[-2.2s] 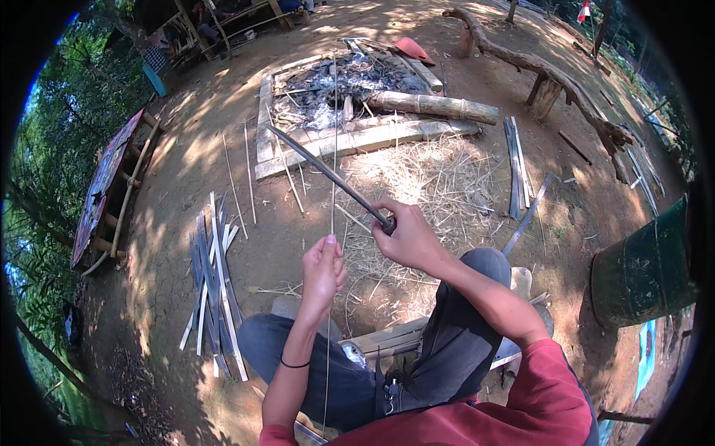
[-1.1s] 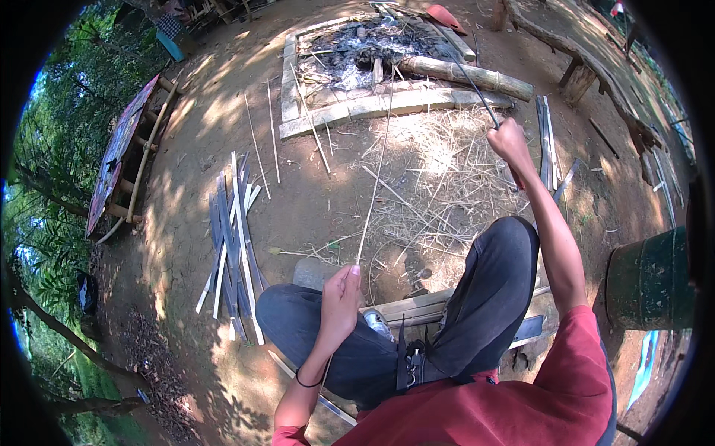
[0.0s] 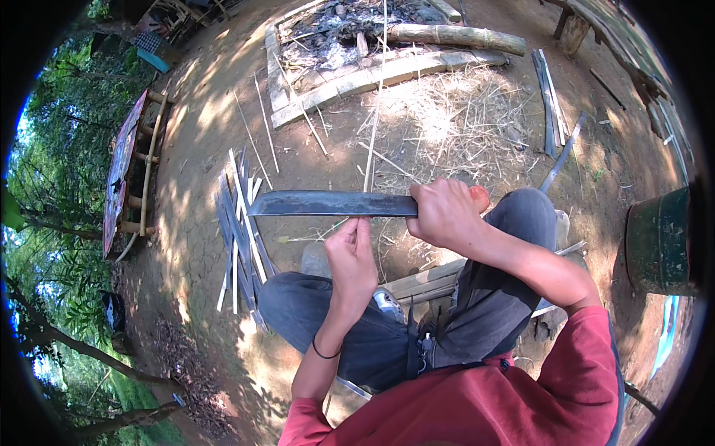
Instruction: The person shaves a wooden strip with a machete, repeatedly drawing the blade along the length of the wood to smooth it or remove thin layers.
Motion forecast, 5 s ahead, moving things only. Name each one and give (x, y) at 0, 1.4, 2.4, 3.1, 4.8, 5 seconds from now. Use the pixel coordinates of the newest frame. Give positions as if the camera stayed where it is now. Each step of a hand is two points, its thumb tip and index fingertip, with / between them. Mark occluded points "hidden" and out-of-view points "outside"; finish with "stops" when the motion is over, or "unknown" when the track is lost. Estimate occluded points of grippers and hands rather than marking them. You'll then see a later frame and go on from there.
machete with reddish wooden handle: (366, 204) (432, 97) (379, 192) (444, 86) (414, 104) (397, 115)
long thin bamboo strip: (364, 219) (394, 211) (383, 174) (375, 195) (389, 220) (378, 218)
left hand: (365, 214)/(379, 223) (381, 225)/(406, 222) (370, 204)/(377, 228) (364, 223)/(382, 247) (382, 235)/(406, 253) (370, 223)/(393, 246)
right hand: (420, 212)/(427, 206) (410, 137)/(397, 146) (429, 203)/(434, 193) (475, 138)/(473, 141) (392, 135)/(388, 156) (373, 148)/(375, 163)

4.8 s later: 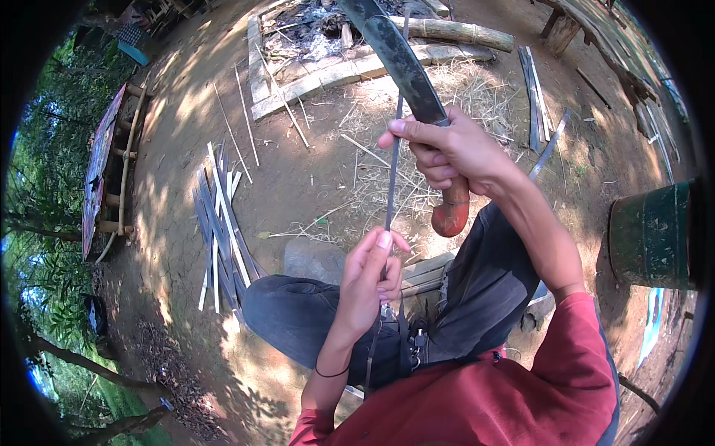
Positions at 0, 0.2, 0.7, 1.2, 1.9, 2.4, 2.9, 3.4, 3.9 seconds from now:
machete with reddish wooden handle: (418, 95) (399, 105) (338, 159) (342, 201) (339, 157) (358, 163) (347, 120) (382, 127) (414, 177)
long thin bamboo strip: (389, 217) (375, 214) (340, 208) (337, 222) (328, 238) (358, 257) (296, 247) (297, 188) (370, 216)
left hand: (381, 233)/(405, 251) (367, 220)/(390, 244) (341, 207)/(354, 232) (337, 221)/(347, 243) (324, 228)/(336, 254) (356, 231)/(363, 257) (295, 195)/(301, 224) (329, 135)/(328, 155) (393, 181)/(396, 201)
right hand: (395, 126)/(387, 148) (372, 140)/(373, 156) (396, 192)/(390, 187) (395, 206)/(394, 196) (390, 182)/(393, 185) (399, 187)/(404, 186) (397, 135)/(401, 138) (404, 161)/(402, 168) (431, 205)/(436, 209)

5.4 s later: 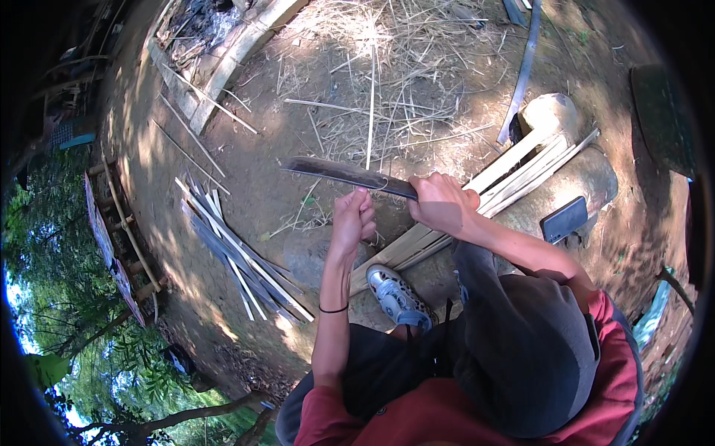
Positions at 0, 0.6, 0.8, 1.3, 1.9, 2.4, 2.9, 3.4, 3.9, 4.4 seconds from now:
machete with reddish wooden handle: (378, 182) (428, 96) (433, 81) (406, 140) (374, 176) (469, 63) (341, 160) (354, 110) (427, 84) (351, 133)
long thin bamboo strip: (363, 212) (385, 225) (381, 227) (365, 214) (361, 210) (359, 229) (306, 220) (297, 247) (312, 259) (336, 261)
left hand: (361, 184)/(362, 209) (390, 201)/(386, 226) (384, 200)/(380, 226) (369, 186)/(372, 209) (362, 183)/(367, 195) (362, 207)/(365, 224) (310, 195)/(313, 220) (300, 229)/(302, 247) (311, 242)/(316, 263) (322, 226)/(352, 239)
right hand: (418, 201)/(422, 194) (455, 119)/(466, 115) (459, 100)/(471, 97) (447, 171)/(451, 174) (421, 187)/(427, 183) (467, 88)/(472, 97) (394, 181)/(396, 178) (393, 126)/(403, 124) (439, 114)/(448, 121) (335, 179)/(344, 188)

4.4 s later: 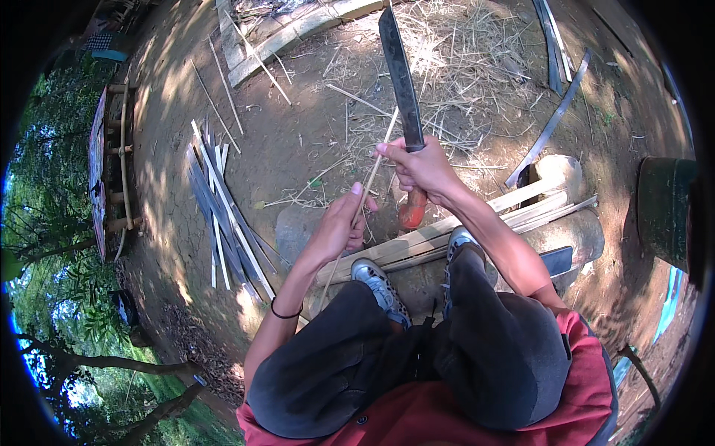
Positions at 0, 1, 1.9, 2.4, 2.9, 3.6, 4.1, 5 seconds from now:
machete with reddish wooden handle: (409, 114) (426, 116) (364, 59) (361, 96) (381, 63) (432, 44) (343, 177) (338, 191)
long thin bamboo strip: (353, 223) (332, 213) (178, 104) (149, 99) (212, 106) (320, 178) (334, 160) (344, 177)
left hand: (354, 184)/(372, 209) (336, 196)/(352, 212) (185, 122)/(205, 127) (232, 110)/(233, 104) (218, 155)/(258, 146) (327, 170)/(333, 180) (329, 182)/(337, 193) (338, 195)/(337, 211)
right hand: (381, 146)/(384, 159) (414, 135)/(408, 140) (352, 118)/(348, 123) (349, 138)/(353, 132) (386, 105)/(405, 113) (450, 74)/(458, 45) (384, 198)/(386, 184) (384, 211)/(389, 202)

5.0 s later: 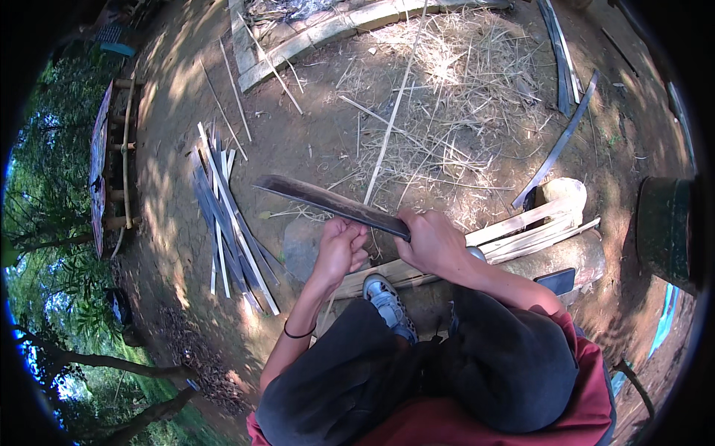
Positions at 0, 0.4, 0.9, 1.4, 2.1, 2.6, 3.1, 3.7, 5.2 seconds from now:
machete with reddish wooden handle: (357, 212) (367, 215) (475, 134) (371, 212) (463, 155) (375, 208) (400, 174) (390, 185) (418, 180)
long thin bamboo strip: (366, 200) (369, 202) (364, 227) (375, 208) (382, 214) (376, 194) (371, 207) (364, 215) (374, 229)
left hand: (359, 217)/(357, 233) (362, 222)/(356, 241) (363, 225)/(357, 249) (367, 219)/(365, 241) (376, 223)/(379, 242) (371, 214)/(374, 226) (367, 213)/(367, 229) (363, 218)/(361, 240) (373, 231)/(367, 250)
right hand: (404, 235)/(408, 225) (420, 212)/(428, 203) (483, 172)/(480, 175) (419, 233)/(428, 223) (459, 186)/(452, 192) (415, 229)/(416, 219) (425, 191)/(428, 189) (418, 212)/(422, 210) (436, 203)/(443, 208)

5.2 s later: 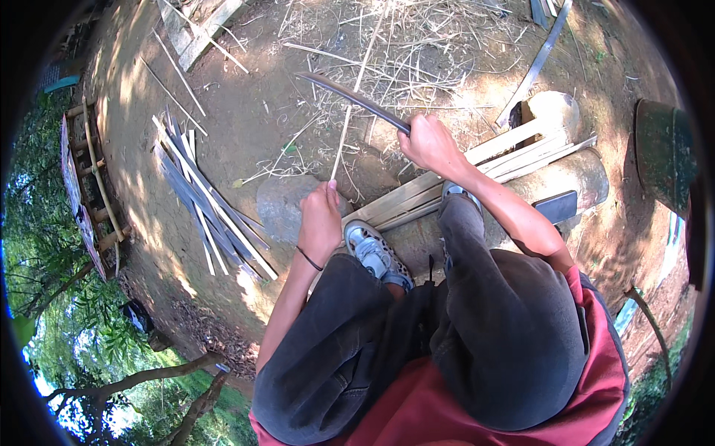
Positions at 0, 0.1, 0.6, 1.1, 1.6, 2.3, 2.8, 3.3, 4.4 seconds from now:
machete with reddish wooden handle: (378, 111) (376, 110) (384, 90) (311, 139) (325, 144) (319, 161) (322, 146) (375, 73) (331, 158)
long thin bamboo strip: (334, 177) (335, 176) (355, 154) (322, 151) (332, 159) (326, 173) (328, 161) (326, 173) (323, 171)
left hand: (332, 180)/(332, 202) (333, 179)/(334, 201) (357, 167)/(356, 184) (327, 150)/(336, 168) (333, 157)/(336, 175) (327, 166)/(329, 190) (328, 156)/(332, 185) (328, 175)/(331, 202) (325, 169)/(330, 176)
right hand: (404, 134)/(414, 139) (389, 135)/(396, 141) (358, 132)/(354, 138) (370, 162)/(364, 155) (381, 150)/(383, 147) (383, 171)/(381, 162) (389, 163)/(387, 157) (410, 102)/(412, 99) (389, 165)/(388, 156)

